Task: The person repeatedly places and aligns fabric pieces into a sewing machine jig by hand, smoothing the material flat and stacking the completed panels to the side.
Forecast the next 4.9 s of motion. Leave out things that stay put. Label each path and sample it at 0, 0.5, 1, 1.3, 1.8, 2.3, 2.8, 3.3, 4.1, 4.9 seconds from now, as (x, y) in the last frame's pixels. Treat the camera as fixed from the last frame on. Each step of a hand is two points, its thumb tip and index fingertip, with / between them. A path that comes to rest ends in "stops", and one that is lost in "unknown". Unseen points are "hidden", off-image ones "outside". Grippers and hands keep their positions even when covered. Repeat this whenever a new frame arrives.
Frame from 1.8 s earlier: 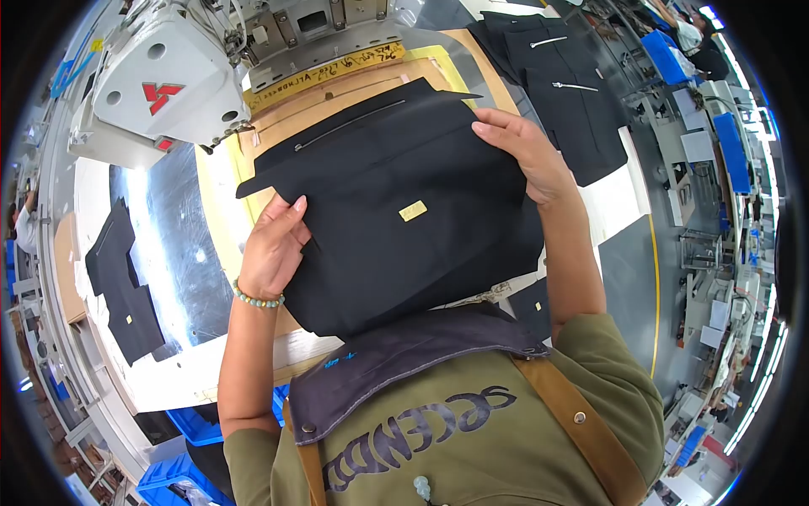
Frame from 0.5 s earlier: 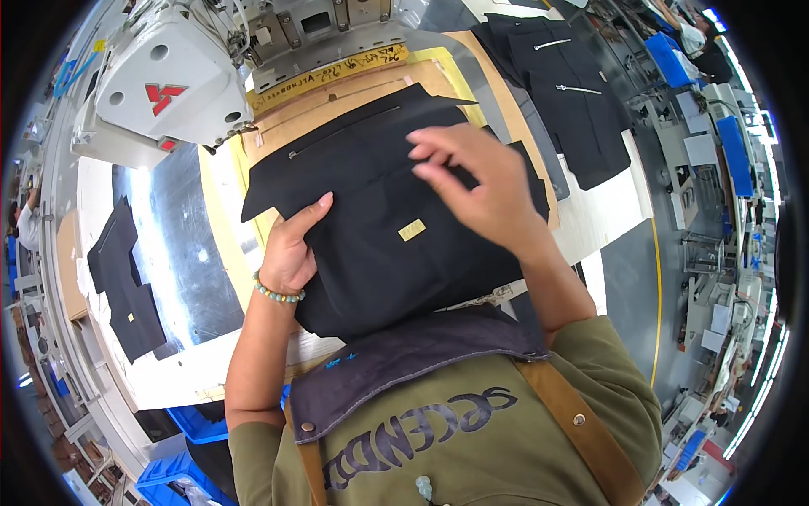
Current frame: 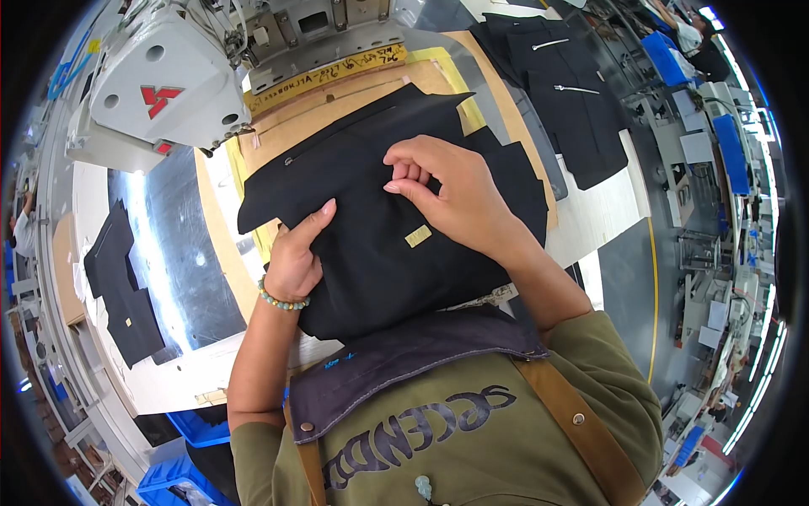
black fabric panel with zipper slit and yellow sticker: (379, 215) (391, 206) (675, 262) (628, 322) (557, 299) (557, 299) (557, 299) (557, 299) hidden hidden
black fabric piece with zipper: (582, 120) (582, 120) (582, 120) (582, 120) (582, 120) (582, 120) (579, 122) (638, 59) (380, 93) (360, 94)
left hand: (327, 205)/(341, 185) (317, 198)/(323, 172) (349, 176)/(360, 146) (359, 202)/(367, 177) (358, 205)/(368, 179) (370, 224)/(375, 176) (345, 228)/(347, 202) (324, 215)/(319, 176) (320, 160)/(328, 131) (302, 144)/(307, 119)
right hand: (391, 188)/(390, 161) (451, 124)/(445, 105) (711, 255)/(721, 251) (656, 296)/(662, 296) (601, 322)/(601, 325) (617, 149)/(620, 135) (599, 95)/(592, 82) (704, 69)/(696, 52) (393, 15)/(389, 15) (423, 105)/(422, 95)

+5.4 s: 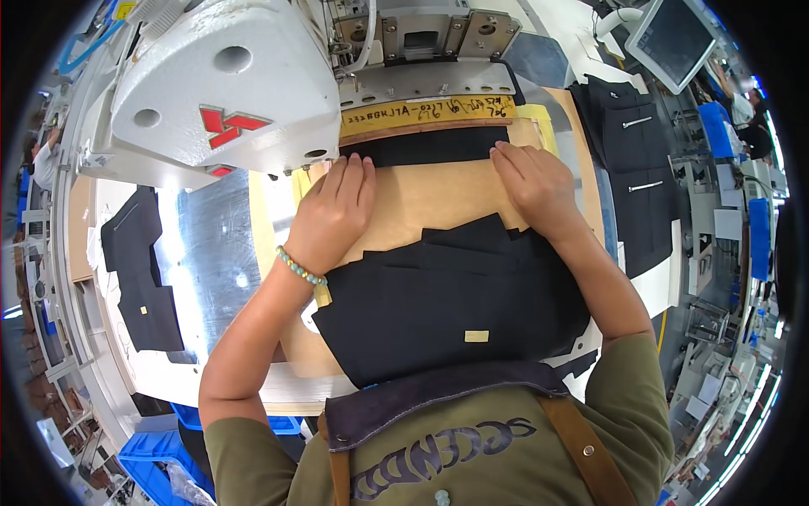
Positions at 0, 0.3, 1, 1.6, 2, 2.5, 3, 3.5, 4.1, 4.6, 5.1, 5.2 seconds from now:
black fabric piece with zipper: (426, 143) (420, 148) (416, 149) (420, 149) (423, 148) (422, 149) (424, 149) (422, 149) (422, 152) (419, 159) stops
stack of black fabric panels: (453, 301) (453, 301) (453, 301) (453, 301) (453, 301) (453, 301) (453, 301) (453, 301) (453, 301) (453, 301) (470, 301) (470, 302)
left hand: (351, 188)/(366, 160) (353, 197)/(364, 173) (349, 198)/(356, 176) (346, 199)/(355, 175) (345, 197)/(355, 174) (346, 195)/(354, 173) (345, 197)/(355, 174) (344, 197)/(354, 174) (346, 196)/(354, 176) (401, 300)/(392, 246) (417, 332)/(415, 261) (416, 333)/(413, 257)
right hand: (503, 163)/(499, 151) (500, 159)/(497, 149) (501, 160)/(498, 149) (505, 166)/(500, 153) (506, 166)/(503, 156) (505, 167)/(501, 157) (504, 167)/(500, 158) (504, 167)/(500, 158) (505, 169)/(499, 158) (581, 240)/(593, 215) (555, 283)/(565, 257) (559, 282)/(570, 255)

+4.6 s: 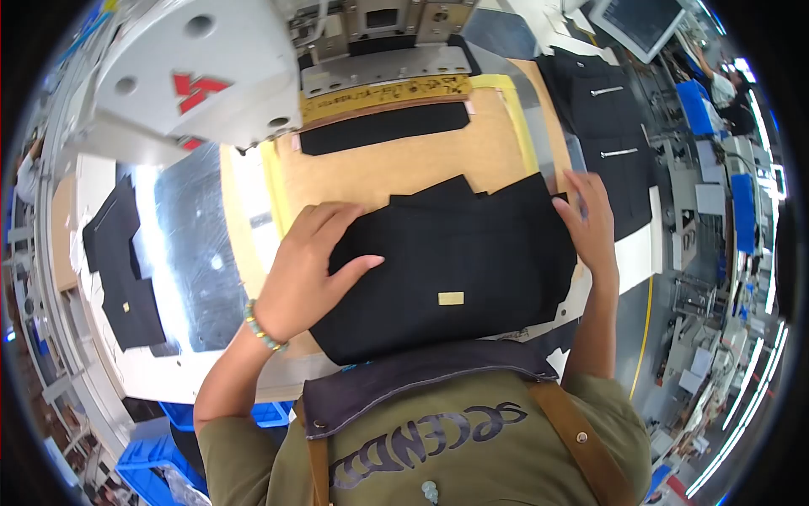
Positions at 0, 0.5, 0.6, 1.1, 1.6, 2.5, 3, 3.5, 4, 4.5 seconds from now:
black fabric panel with yellow sticker: (445, 281) (448, 298) (446, 299) (375, 316) stops
stack of black fabric panels: (449, 266) (444, 280) (444, 281) (388, 296) (394, 291) stops
left hand: (370, 264)/(358, 210) (389, 297)/(382, 225) (387, 298)/(380, 221) (307, 306)/(306, 242) (307, 187)/(320, 163) (326, 178)/(333, 151) (319, 180)/(334, 149) (312, 183)/(323, 151) stops
right hand: (553, 200)/(564, 175) (530, 244)/(539, 219) (534, 243)/(543, 217) (467, 248)/(470, 229) (474, 153)/(465, 126) (463, 158)/(452, 128) (463, 158)/(452, 131) (459, 167)/(445, 129) stops

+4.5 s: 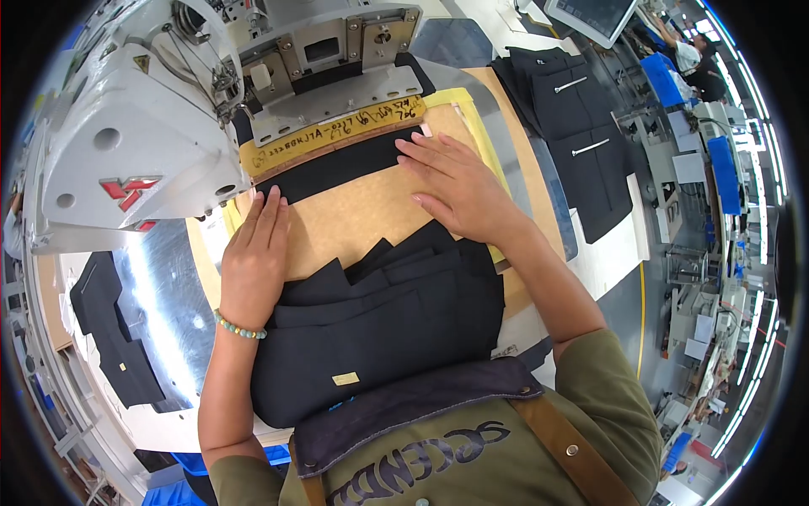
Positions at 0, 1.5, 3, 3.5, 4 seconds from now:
black fabric piece with zipper: (339, 163) (324, 78) stops
black fabric panel with yellow sticker: (354, 361) (349, 357) (385, 254) (356, 227) (358, 219)
left hand: (274, 231)/(279, 201) (295, 337)/(285, 323) (304, 252)/(297, 215) (262, 230)/(269, 201) (257, 228)/(264, 199)
right hand: (418, 197)/(401, 161) (387, 333)/(360, 314) (390, 195)/(395, 192) (343, 161)/(358, 153) (342, 148)/(344, 141)

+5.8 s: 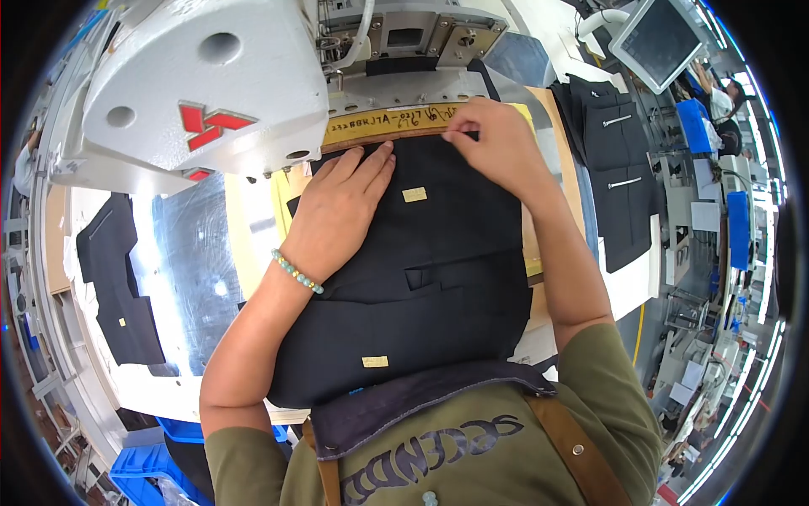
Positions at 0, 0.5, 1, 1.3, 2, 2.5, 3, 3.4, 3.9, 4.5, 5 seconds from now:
black fabric panel with yellow sticker: (411, 206) (409, 210) (407, 210) (405, 208) (403, 207) (398, 211) (393, 217) (392, 222) (381, 222) (372, 220) (370, 218)
left hand: (376, 190)/(390, 158) (374, 191)/(390, 157) (364, 210)/(374, 168) (338, 225)/(342, 185) (333, 214)/(338, 179) (346, 225)/(332, 179) (368, 217)/(373, 182) (371, 216)/(381, 176) (363, 212)/(371, 171) (357, 212)/(365, 172) (351, 210)/(359, 174)
right hand: (452, 136)/(456, 128) (431, 181)/(411, 162) (428, 178)/(408, 161) (428, 178)/(408, 162) (427, 179)/(410, 162) (423, 186)/(408, 165) (410, 190)/(398, 170) (402, 194)/(386, 169) (395, 196)/(379, 164) (396, 193)/(378, 161) (454, 189)/(442, 159)

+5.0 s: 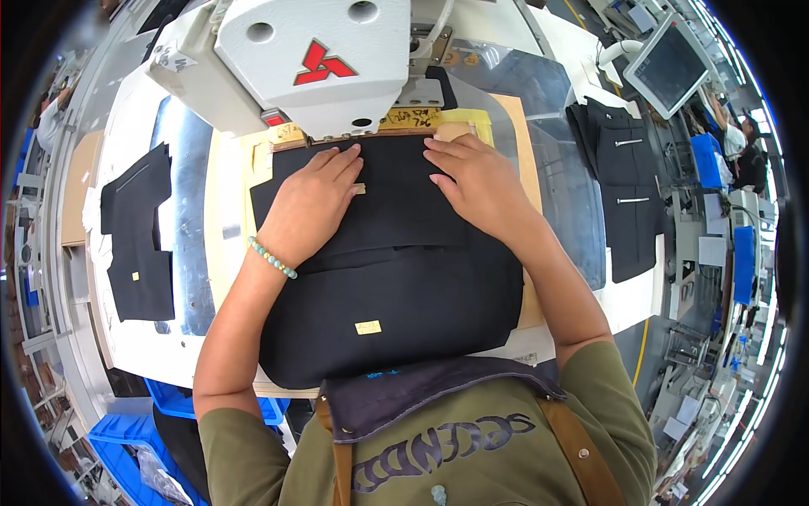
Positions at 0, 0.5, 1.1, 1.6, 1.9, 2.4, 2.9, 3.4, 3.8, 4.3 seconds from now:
black fabric panel with yellow sticker: (363, 197) (365, 199) (357, 211) (307, 209) (288, 208) (309, 183) (412, 193) (468, 231) (471, 293) (486, 297)
left hand: (348, 189)/(358, 160) (355, 192)/(360, 165) (358, 198)/(365, 171) (283, 204)/(287, 177) (189, 210)/(193, 193) (219, 213)/(222, 185) (316, 189)/(327, 171) (382, 233)/(386, 198) (402, 241)/(393, 257) (394, 247)/(405, 256)
right hand: (437, 179)/(429, 153) (425, 187)/(416, 163) (394, 192)/(382, 168) (391, 194)/(383, 165) (378, 183)/(372, 149) (410, 148)/(397, 124) (483, 154)/(498, 161) (540, 186)/(556, 207) (548, 265)/(570, 279) (569, 235)/(565, 218)

